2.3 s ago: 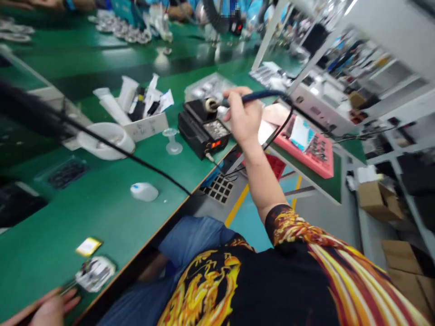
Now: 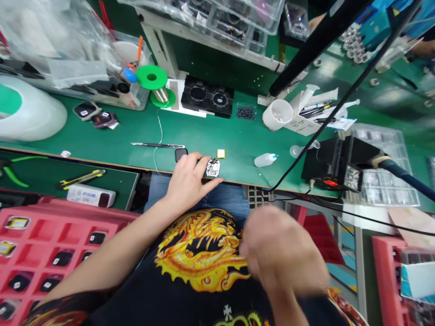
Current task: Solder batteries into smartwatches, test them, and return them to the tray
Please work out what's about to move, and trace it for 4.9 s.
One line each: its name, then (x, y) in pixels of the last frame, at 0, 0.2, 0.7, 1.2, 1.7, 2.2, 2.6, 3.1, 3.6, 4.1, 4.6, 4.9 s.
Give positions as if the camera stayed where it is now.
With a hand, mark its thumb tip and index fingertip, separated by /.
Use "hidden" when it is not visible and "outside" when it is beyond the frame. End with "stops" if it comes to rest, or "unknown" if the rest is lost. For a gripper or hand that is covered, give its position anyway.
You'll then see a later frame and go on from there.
silver smartwatch body: (213, 168) (213, 169) (208, 168) (208, 180) (209, 184) (212, 185) (212, 183) (214, 184) (213, 186) (214, 182) (213, 180) (218, 180)
small yellow-edged battery: (221, 154) (220, 154) (219, 162) (213, 182) (214, 183) (214, 188) (213, 189) (214, 188) (213, 186) (212, 181) stops
left hand: (219, 179)/(211, 160) (218, 178)/(212, 160) (208, 173)/(211, 161) (205, 187)/(218, 172) (214, 194)/(221, 174) (212, 184)/(216, 174) (215, 179)/(215, 172) (217, 180)/(216, 176) (216, 179)/(217, 175) (215, 181)/(215, 172) (214, 187)/(213, 174) (213, 185)/(213, 172)
right hand: (230, 206)/(217, 202) (227, 160)/(214, 148) (217, 165)/(218, 161) (213, 191)/(213, 181) (213, 192)/(215, 183) (210, 197)/(214, 186) (209, 197)/(213, 187) (210, 195)/(213, 185) (210, 192)/(213, 184) (212, 186)/(212, 175) (213, 186)/(216, 174) (214, 182)/(217, 172)

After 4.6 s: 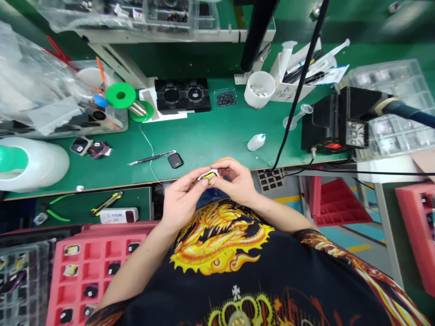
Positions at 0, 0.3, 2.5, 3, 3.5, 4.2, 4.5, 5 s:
silver smartwatch body: (208, 176) (212, 175) (211, 156) (202, 173) (208, 163) (215, 149) (212, 151) (208, 152)
small yellow-edged battery: (209, 176) (212, 175) (211, 155) (203, 173) hidden hidden hidden hidden
left hand: (210, 182)/(208, 170) (211, 180)/(207, 168) (214, 160)/(217, 150) (216, 185)/(215, 172) unknown
right hand: (209, 181)/(211, 169) (210, 178)/(212, 167) (213, 159)/(218, 150) (205, 180)/(200, 174) (197, 168)/(192, 162) (209, 163)/(204, 148) (210, 161)/(210, 144) (210, 161)/(208, 143)

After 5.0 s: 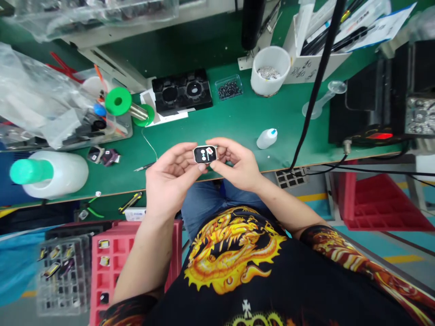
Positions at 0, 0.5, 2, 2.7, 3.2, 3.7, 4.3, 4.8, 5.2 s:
silver smartwatch body: (205, 155) (203, 159) (208, 155) (210, 157) (214, 154) (210, 153) (206, 150) (208, 158) (205, 158)
small white sticker: (210, 151) (207, 155) hidden hidden (213, 148) (207, 148) (201, 149) (204, 161) (200, 162)
left hand: (208, 168)/(197, 146) (211, 171)/(198, 148) (214, 168)/(200, 152) (214, 169)/(198, 156) (219, 166)/(208, 149) (215, 169)/(202, 148) (211, 158)/(202, 142) (208, 171)/(196, 149) (205, 169)/(193, 152)
right hand: (209, 165)/(206, 144) (209, 167)/(202, 147) (210, 162)/(207, 143) (211, 164)/(206, 149) (219, 158)/(211, 139) (214, 158)/(204, 141) (208, 162)/(201, 141) (216, 159)/(201, 152) (207, 171)/(200, 150)

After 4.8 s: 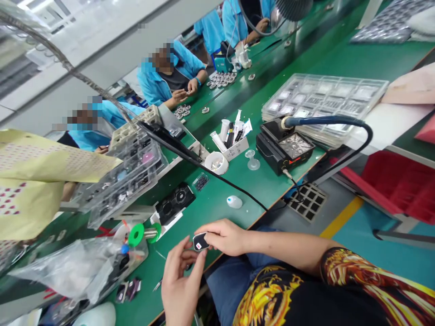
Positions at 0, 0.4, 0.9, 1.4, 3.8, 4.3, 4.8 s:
silver smartwatch body: (200, 242) (199, 242) (199, 244) (200, 249) hidden (204, 231) (204, 238)
small white sticker: (198, 245) (196, 248) (198, 249) hidden hidden (199, 233) hidden
right hand: (206, 238)/(194, 239) (203, 254)/(193, 238) (201, 256)/(193, 243) (204, 255)/(191, 245) (200, 259)/(192, 244) (203, 244)/(197, 231) (207, 248)/(197, 236)

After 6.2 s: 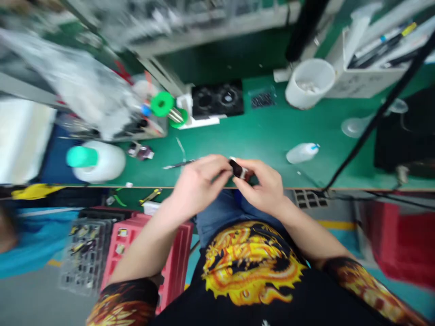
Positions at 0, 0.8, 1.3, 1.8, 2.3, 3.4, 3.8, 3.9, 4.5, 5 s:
right hand: (237, 177)/(235, 162) (239, 176)/(243, 157) (237, 177)/(238, 161) (236, 180)/(237, 164) (236, 180)/(236, 164) (235, 179)/(230, 169) (236, 180)/(232, 171) (235, 180)/(233, 170) (235, 178)/(234, 168) (235, 181)/(232, 173)

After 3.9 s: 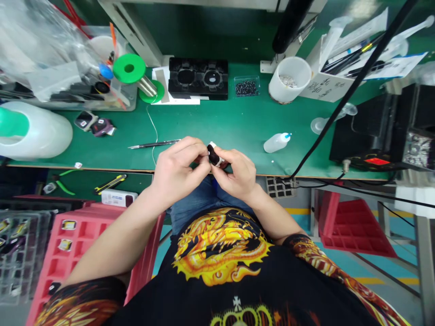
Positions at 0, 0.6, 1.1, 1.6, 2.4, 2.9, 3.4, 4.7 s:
silver smartwatch body: (215, 155) (215, 153) (213, 155) (216, 153) (221, 150) hidden hidden (175, 191)
small white sticker: hidden (209, 152) (208, 152) (207, 153) (99, 143) (72, 164) (75, 162) (43, 175)
left hand: (205, 157)/(208, 162) (208, 157)/(209, 157) (206, 155)/(207, 162) (207, 152)/(210, 160) (97, 145)/(105, 147) (65, 168)/(76, 168) (83, 169)/(93, 168) (176, 201)/(172, 187)
right hand: (213, 165)/(212, 153) (213, 163)/(212, 152) (213, 166)/(210, 155) (213, 161)/(218, 153) (216, 160)/(227, 145) unknown

